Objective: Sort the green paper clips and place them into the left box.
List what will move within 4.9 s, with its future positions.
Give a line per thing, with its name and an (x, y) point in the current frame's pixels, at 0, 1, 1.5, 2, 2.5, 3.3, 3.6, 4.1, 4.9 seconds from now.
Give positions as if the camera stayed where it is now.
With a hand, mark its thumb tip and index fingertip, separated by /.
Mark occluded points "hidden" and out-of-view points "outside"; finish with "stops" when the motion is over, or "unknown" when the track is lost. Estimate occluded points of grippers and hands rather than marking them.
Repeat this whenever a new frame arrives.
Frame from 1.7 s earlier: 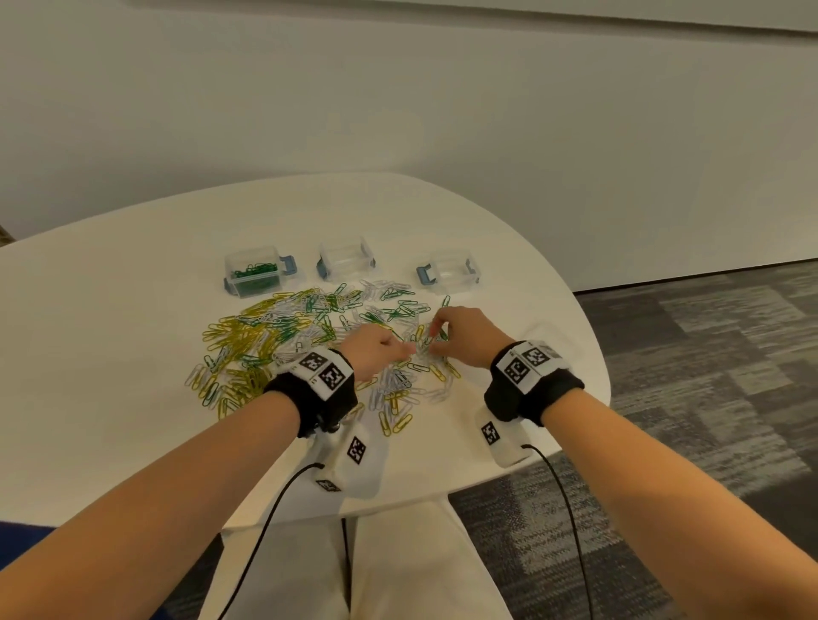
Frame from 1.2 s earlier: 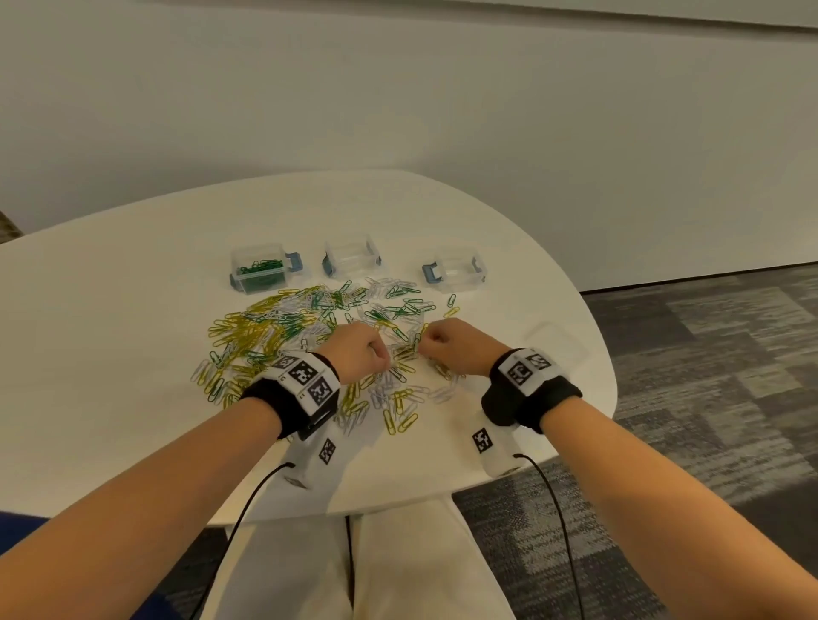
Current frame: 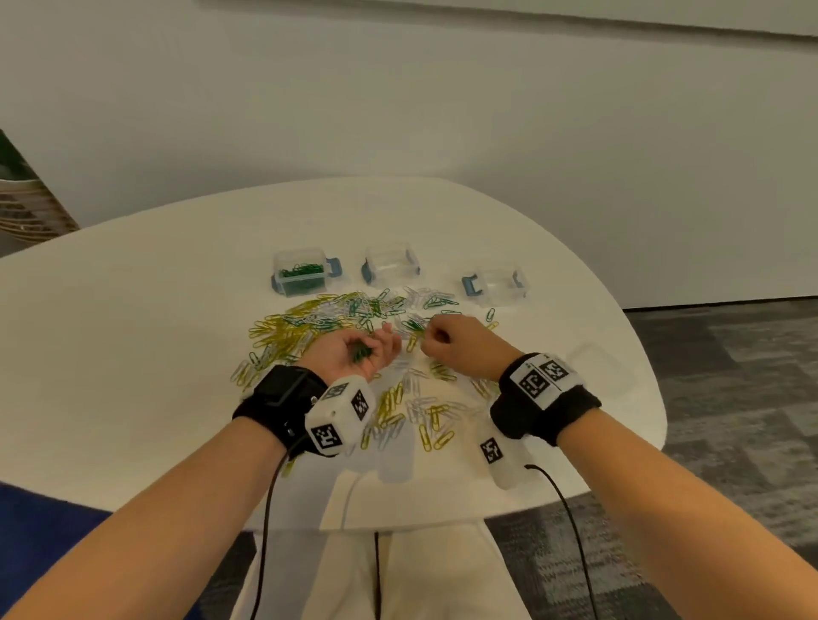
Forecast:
bunch of green paper clips: hidden hidden (450, 318) hidden hidden hidden hidden (520, 323) (510, 330)
left hand: (378, 339)/(395, 327) (317, 236)/(328, 248) (384, 349)/(388, 341) (423, 324)/(429, 312) (423, 331)/(419, 331) (452, 330)/(450, 321) (449, 330)/(443, 329) (453, 311)/(464, 308) (458, 312)/(473, 313)
right hand: (421, 343)/(432, 347) (423, 317)/(420, 302) (448, 325)/(435, 324) (505, 323)/(478, 315) (499, 335)/(500, 332) (475, 334)/(473, 324) (474, 349)/(484, 342) (504, 302)/(504, 312) (501, 312)/(490, 318)

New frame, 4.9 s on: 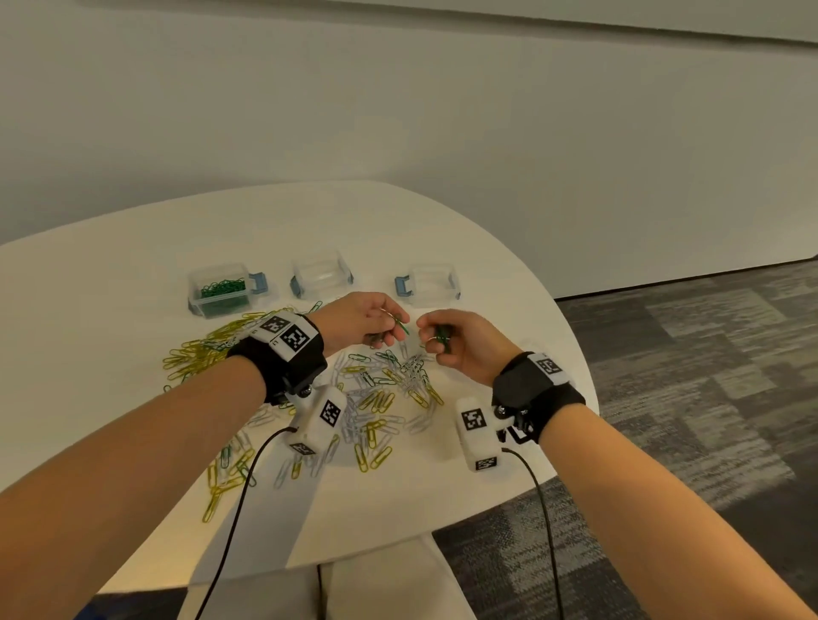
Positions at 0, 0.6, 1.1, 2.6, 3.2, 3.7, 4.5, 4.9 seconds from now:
left hand: (389, 322)/(403, 322) (397, 312)/(399, 311) (383, 295)/(384, 305) (382, 380)/(389, 364) (425, 376)/(411, 364) (397, 327)/(406, 327) (378, 382)/(377, 377) (353, 334)/(357, 337)
right hand: (432, 318)/(420, 326) (406, 323)/(399, 321) (402, 334)/(402, 332) (457, 350)/(443, 353) (446, 377)/(450, 375) (519, 345)/(508, 356) (384, 351)/(385, 343) (383, 334)/(397, 343)

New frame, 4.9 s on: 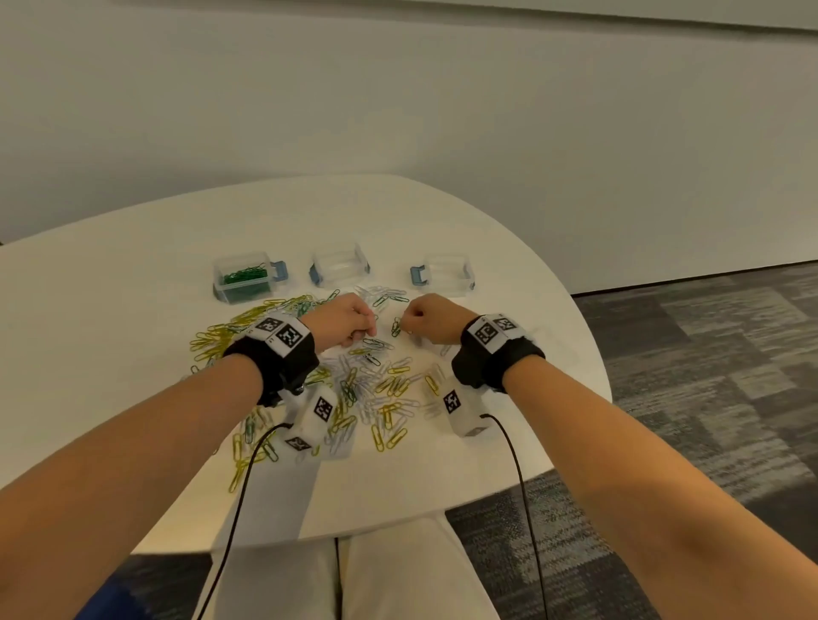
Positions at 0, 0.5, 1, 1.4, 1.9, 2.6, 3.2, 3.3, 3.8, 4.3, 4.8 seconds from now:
green paper clip: hidden (398, 312) (395, 310) (374, 313) (375, 306) (377, 296) stops
left hand: (370, 321)/(375, 323) (376, 336)/(373, 330) (370, 315)/(371, 314) (367, 305)/(362, 318) (366, 302)/(377, 314) (362, 293)/(365, 308) (368, 292)/(363, 302) (368, 290)/(364, 300) (372, 295)/(368, 305) (370, 290)/(367, 305) (375, 292)/(374, 302)
right hand: (400, 321)/(413, 330) (409, 307)/(394, 307) (403, 298)/(389, 303) (384, 302)/(368, 307) (383, 294)/(370, 295) (382, 302)/(376, 289) (383, 293)/(388, 278) (383, 294)/(387, 277) (386, 301)/(377, 299) (384, 295)/(386, 279) (384, 299)/(380, 297)

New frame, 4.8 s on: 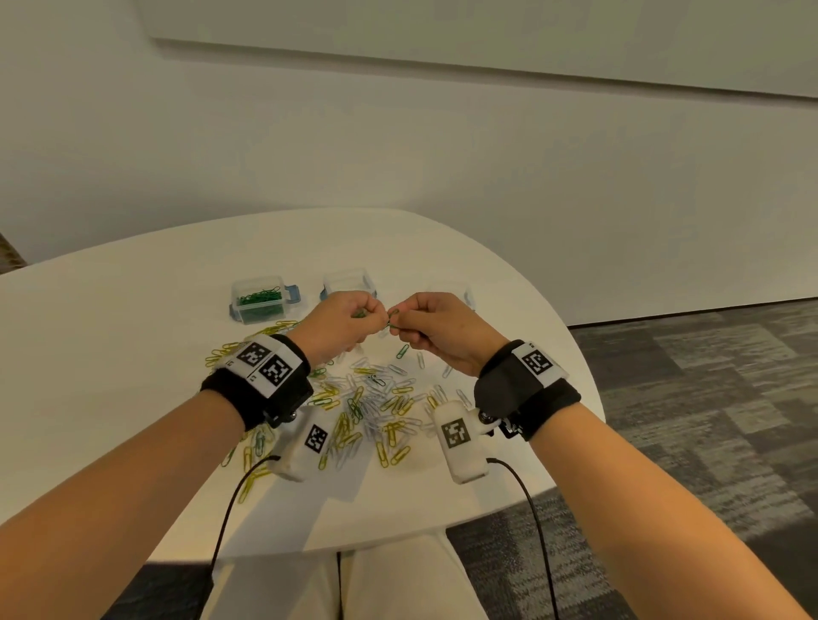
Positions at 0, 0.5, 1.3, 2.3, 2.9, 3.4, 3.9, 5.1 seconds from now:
bunch of green paper clips: hidden hidden hidden (368, 309) hidden hidden (349, 327) hidden
green paper clip: (390, 316) (386, 320) (390, 306) (396, 298) (393, 291) (398, 296) (444, 298) hidden
left hand: (386, 314)/(384, 323) (384, 314)/(392, 325) (381, 309)/(388, 318) (384, 301)/(390, 314) (383, 293)/(379, 302) (386, 300)/(388, 309) (362, 313)/(380, 306) (388, 324)/(380, 324)
right hand: (394, 321)/(390, 319) (391, 320)/(388, 319) (398, 310)/(398, 297) (401, 302)/(394, 301) (414, 300)/(398, 296) (408, 307)/(404, 313) (440, 312)/(428, 304) (408, 322)/(413, 326)

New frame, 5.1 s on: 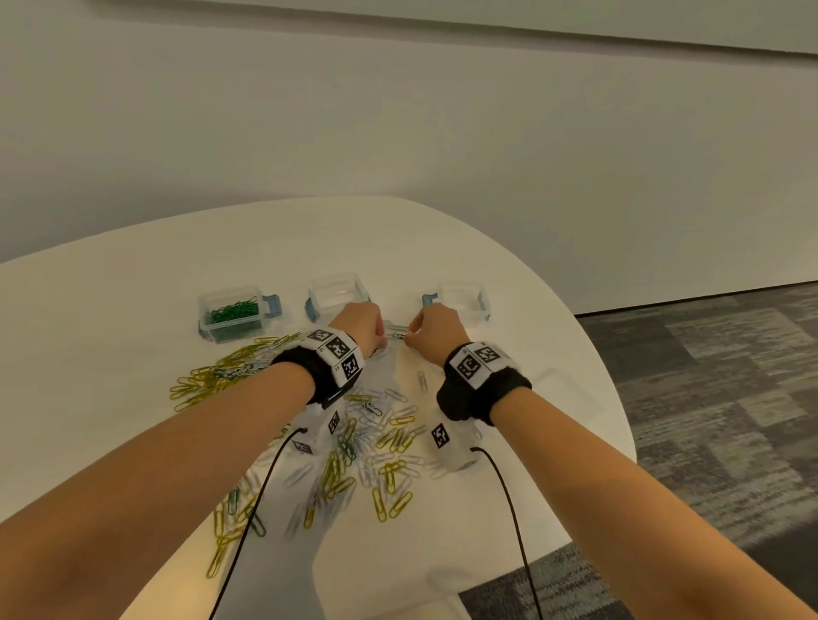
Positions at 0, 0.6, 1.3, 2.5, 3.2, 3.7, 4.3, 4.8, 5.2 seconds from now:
left hand: (384, 337)/(375, 337) (372, 333)/(368, 340) (254, 306)/(263, 299) (284, 378)/(282, 360) (303, 363)/(301, 361) (309, 369)/(309, 368) (333, 378)/(317, 386) (310, 369)/(306, 369) (334, 384)/(333, 378)
right hand: (407, 335)/(413, 338) (413, 349)/(420, 353) (313, 297)/(293, 298) (359, 339)/(336, 336) (347, 350)/(347, 347) (370, 336)/(368, 337) (370, 371)/(377, 367) (387, 368)/(386, 372) (372, 400)/(378, 393)

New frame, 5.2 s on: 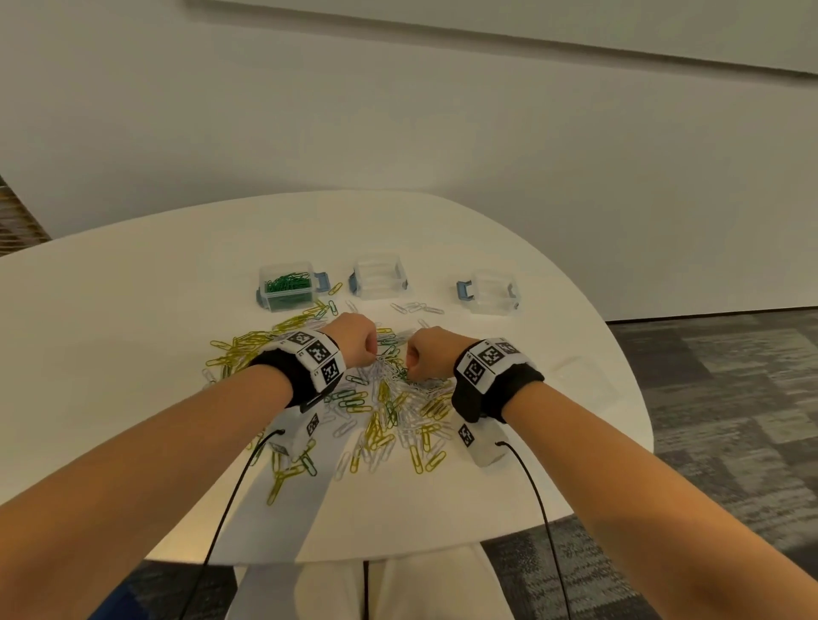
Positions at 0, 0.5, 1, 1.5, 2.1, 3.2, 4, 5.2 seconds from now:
bunch of green paper clips: hidden (364, 337) hidden hidden hidden (363, 353) hidden hidden
left hand: (375, 354)/(374, 350) (376, 323)/(386, 329) (397, 347)/(393, 343) (398, 345)/(396, 339) (395, 349)/(390, 352) (363, 338)/(376, 339) (390, 374)/(388, 366) (401, 375)/(395, 367)
right hand: (409, 371)/(414, 366) (414, 361)/(418, 365) (440, 335)/(448, 340) (457, 362)/(454, 354) (464, 346)/(470, 351) (424, 340)/(413, 335) (417, 386)/(425, 382) (452, 353)/(434, 354)

